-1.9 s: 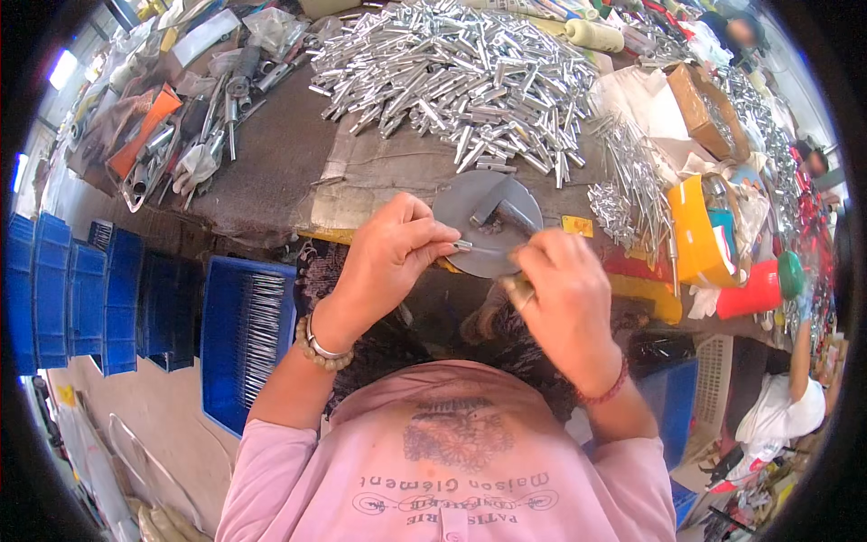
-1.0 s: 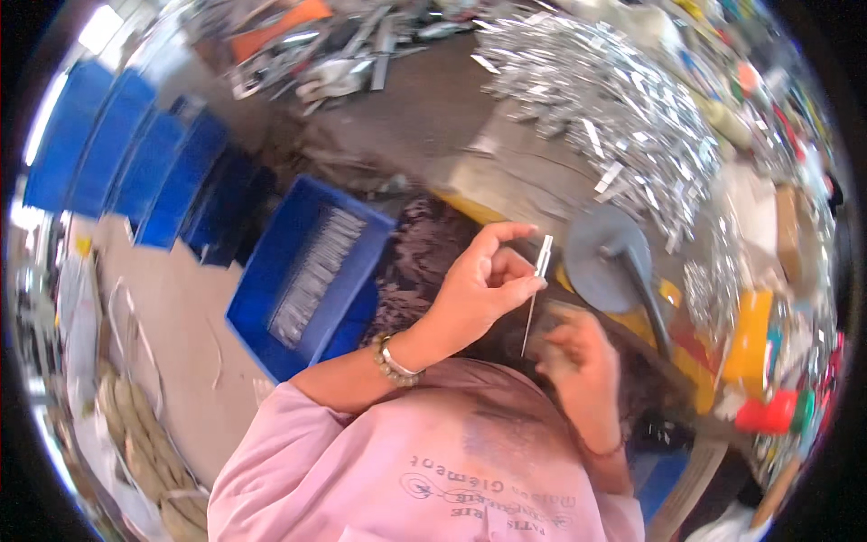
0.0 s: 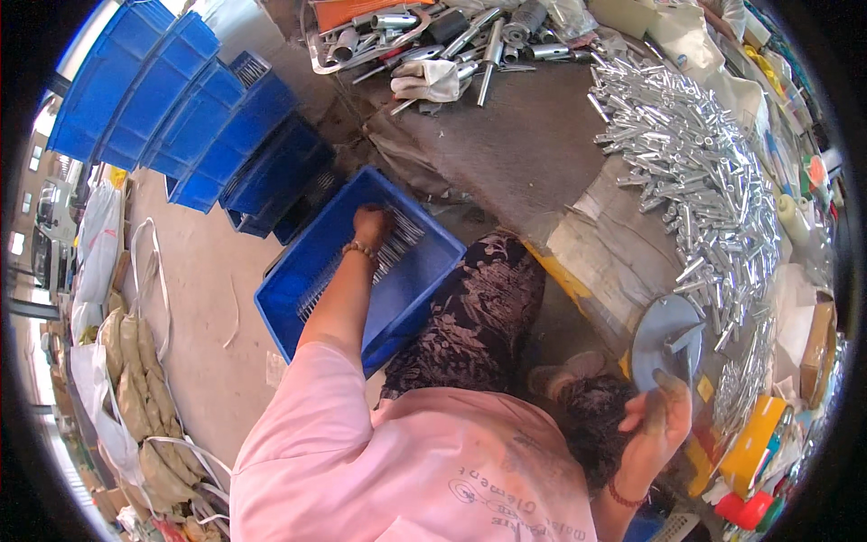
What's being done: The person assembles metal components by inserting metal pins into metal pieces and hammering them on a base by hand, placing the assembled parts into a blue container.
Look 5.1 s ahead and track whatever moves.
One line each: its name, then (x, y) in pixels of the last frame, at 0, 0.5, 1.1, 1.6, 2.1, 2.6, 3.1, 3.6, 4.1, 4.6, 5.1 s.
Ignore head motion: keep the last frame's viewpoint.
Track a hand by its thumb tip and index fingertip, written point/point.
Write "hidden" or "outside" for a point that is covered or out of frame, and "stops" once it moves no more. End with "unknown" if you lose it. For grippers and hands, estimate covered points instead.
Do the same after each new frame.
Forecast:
short silver metal tube: hidden hidden (678, 286) (648, 328) (628, 336) (633, 344) stops
thin metal pin: hidden hidden hidden hidden (727, 362) (648, 365) (650, 363) (641, 363) (649, 371) hidden hidden
left hand: (389, 215)/(388, 213) (366, 142)/(375, 150) (675, 275)/(667, 261) (639, 330)/(643, 320) (624, 339)/(631, 328) (620, 342)/(633, 332) (621, 342)/(634, 332) (620, 343)/(630, 334) (621, 346)/(633, 335) stops
right hand: (654, 390)/(658, 376) (629, 391)/(627, 374) (631, 425)/(639, 408) (743, 352)/(757, 339) (720, 360)/(725, 345) (652, 395)/(659, 389) (655, 389)/(659, 388) (663, 388)/(664, 389) (719, 363)/(724, 359) (668, 361)/(670, 349) (653, 357)/(672, 327)

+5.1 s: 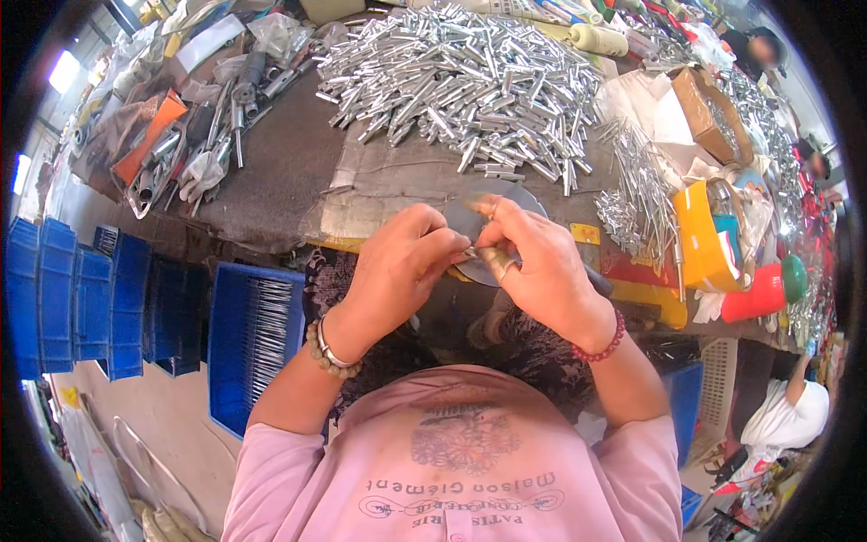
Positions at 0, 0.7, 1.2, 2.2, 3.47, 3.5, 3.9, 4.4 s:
hammer with dark handle: (593, 279) (561, 253) (536, 234) (525, 260) (542, 229) stops
short silver metal tube: (467, 252) (470, 250) (468, 248) (463, 249) (470, 255) (470, 254) (453, 255) (268, 313)
thin metal pin: hidden hidden (511, 258) (524, 249) (487, 298) (486, 299) (464, 305) (292, 324)
left hand: (456, 258)/(461, 243) (458, 255)/(458, 245) (456, 255)/(459, 240) (453, 259)/(455, 243) (452, 272)/(453, 237) (452, 279)/(451, 240) (459, 283)/(432, 231) (271, 309)/(260, 306)
right hand: (490, 248)/(475, 210) (505, 256)/(497, 224) (557, 279)/(549, 247) (545, 299)/(525, 266) (491, 328)/(490, 313) (487, 330)/(484, 317) (479, 339)/(470, 313) (532, 267)/(530, 248)

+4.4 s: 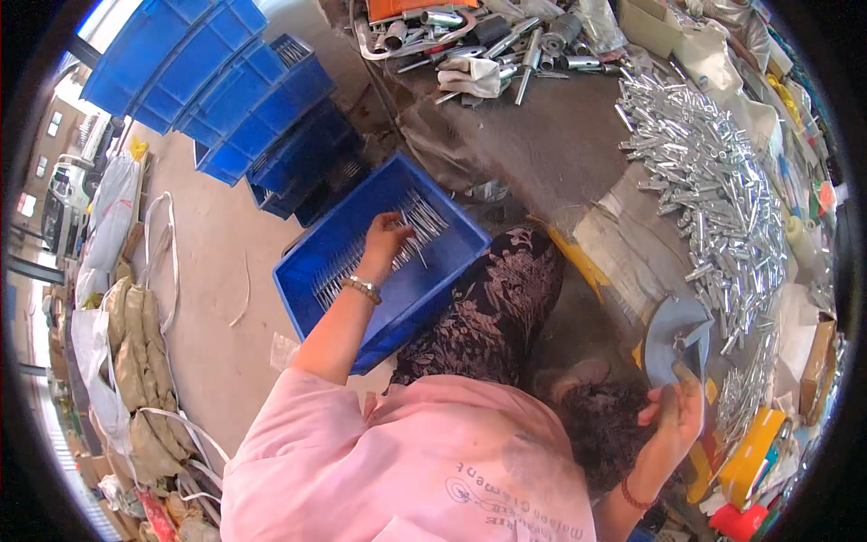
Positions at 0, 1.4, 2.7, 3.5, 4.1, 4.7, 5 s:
short silver metal tube: hidden hidden (642, 175) (648, 335) (648, 339) stops
left hand: (412, 227)/(401, 215) (652, 200)/(660, 181) (639, 189)/(652, 171) (638, 332)/(649, 322) (636, 339)/(646, 328) stops
right hand: (668, 386)/(674, 369) (648, 388)/(649, 375) (759, 336)/(757, 323) (676, 389)/(680, 382) (667, 382)/(669, 378) (729, 383)/(731, 377) (734, 373)/(734, 369)

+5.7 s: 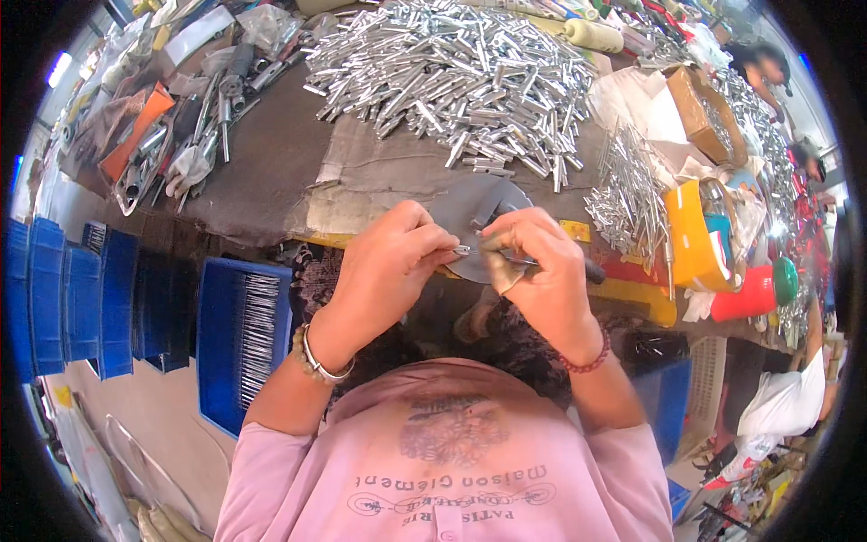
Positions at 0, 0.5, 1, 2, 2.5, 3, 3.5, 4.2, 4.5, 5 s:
hammer with dark handle: (504, 220) (504, 220) (531, 223) (540, 213) stops
short silver metal tube: (459, 249) (461, 250) (461, 249) (455, 255) (451, 257) (298, 244) (258, 298) hidden hidden hidden
thin metal pin: (512, 260) (507, 257) (503, 255) (482, 272) (464, 305) (330, 294) hidden hidden hidden hidden
left hand: (447, 256)/(448, 245) (444, 256)/(449, 243) (446, 255)/(450, 241) (439, 258)/(448, 239) (441, 272)/(426, 227) (304, 263)/(283, 238) (260, 294)/(247, 293) (199, 267)/(201, 267) (366, 168)/(361, 149) (426, 165)/(423, 143)
right hand: (491, 260)/(493, 247) (485, 257)/(488, 245) (555, 253)/(550, 222) (509, 299)/(514, 284) (462, 331)/(465, 318) (530, 261)/(530, 236) (537, 255)/(534, 239) (505, 271)/(498, 257) (498, 274)/(492, 260) (591, 249)/(592, 231)

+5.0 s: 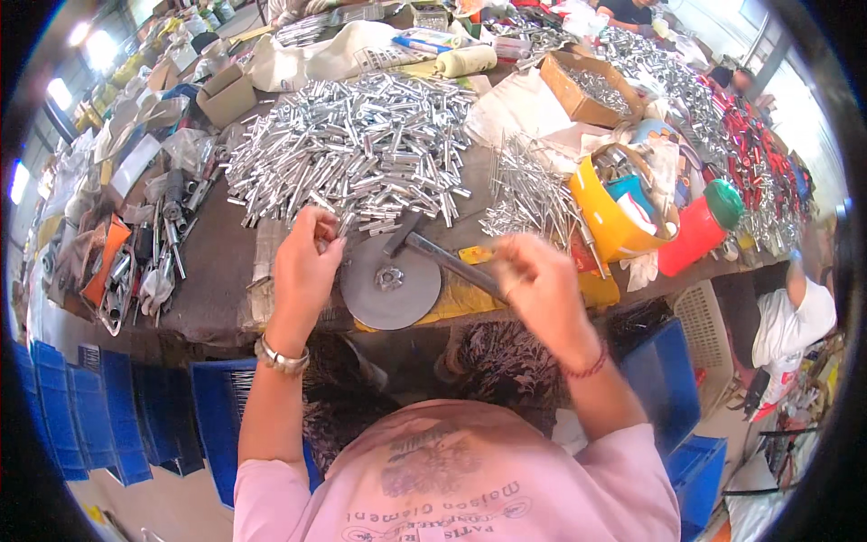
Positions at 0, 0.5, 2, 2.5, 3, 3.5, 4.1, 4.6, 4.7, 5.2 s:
hammer with dark handle: (447, 260) (447, 260) (447, 260) (447, 260) (447, 260) (447, 260) (447, 260) (426, 277) (422, 279) (423, 300)
short silver metal tube: (343, 228) (364, 304) (372, 307) (375, 306) (377, 306) (378, 305) (380, 304) (381, 302) (378, 302) (374, 305)
left hand: (338, 241)/(329, 223) (348, 315)/(352, 295) (365, 318)/(364, 304) (369, 314)/(365, 303) stops
right hand: (498, 265)/(491, 249) (519, 194)/(509, 167) (430, 296)/(426, 292) (494, 224)/(490, 212) (412, 283)/(393, 273) (396, 292)/(373, 265) (399, 302)/(377, 282) (463, 306)/(433, 275) (457, 311)/(426, 287) (451, 327)/(426, 311)

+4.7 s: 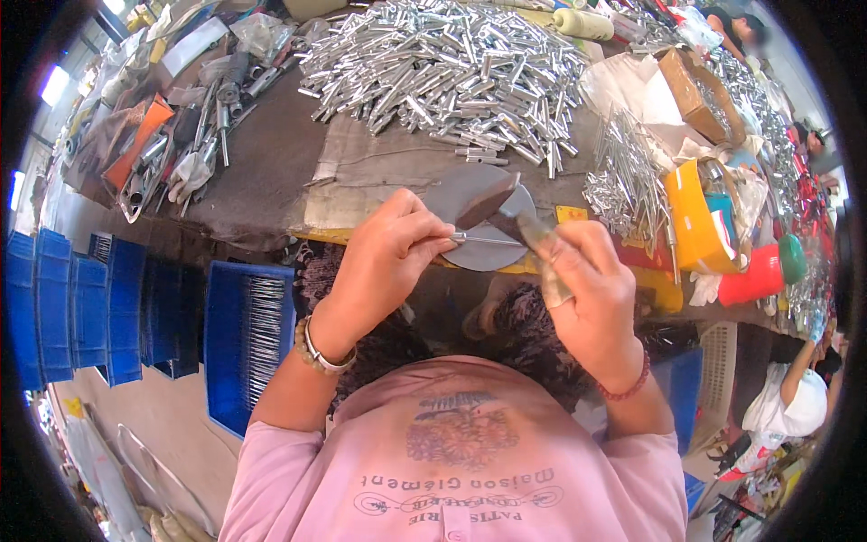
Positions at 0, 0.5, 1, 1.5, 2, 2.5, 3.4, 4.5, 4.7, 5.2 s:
hammer with dark handle: (522, 224) (512, 247) (517, 212) (529, 218) stops
short silver metal tube: (457, 236) (450, 238) (457, 240) (458, 240) (392, 230) (267, 316) hidden hidden hidden hidden
thin metal pin: (494, 241) (495, 240) (496, 239) (472, 284) (410, 298) hidden hidden hidden hidden hidden
short silver metal tube: hidden hidden hidden hidden hidden hidden hidden (395, 103) (396, 114) (451, 222)
left hand: (446, 245)/(446, 231) (445, 247)/(444, 235) (443, 244)/(445, 231) (444, 269)/(441, 233) (396, 257)/(370, 217) (267, 311)/(256, 311) (202, 215)/(202, 211) (417, 116)/(388, 94) (400, 122)/(378, 102) (430, 232)/(456, 218)
right hand: (546, 269)/(529, 234) (534, 285)/(518, 260) (539, 238)/(531, 217) (479, 318)/(480, 302) (491, 300)/(481, 271) (532, 241)/(526, 228) (501, 263)/(490, 251) (624, 175)/(612, 167) (627, 174)/(619, 172) (614, 175)/(610, 174)

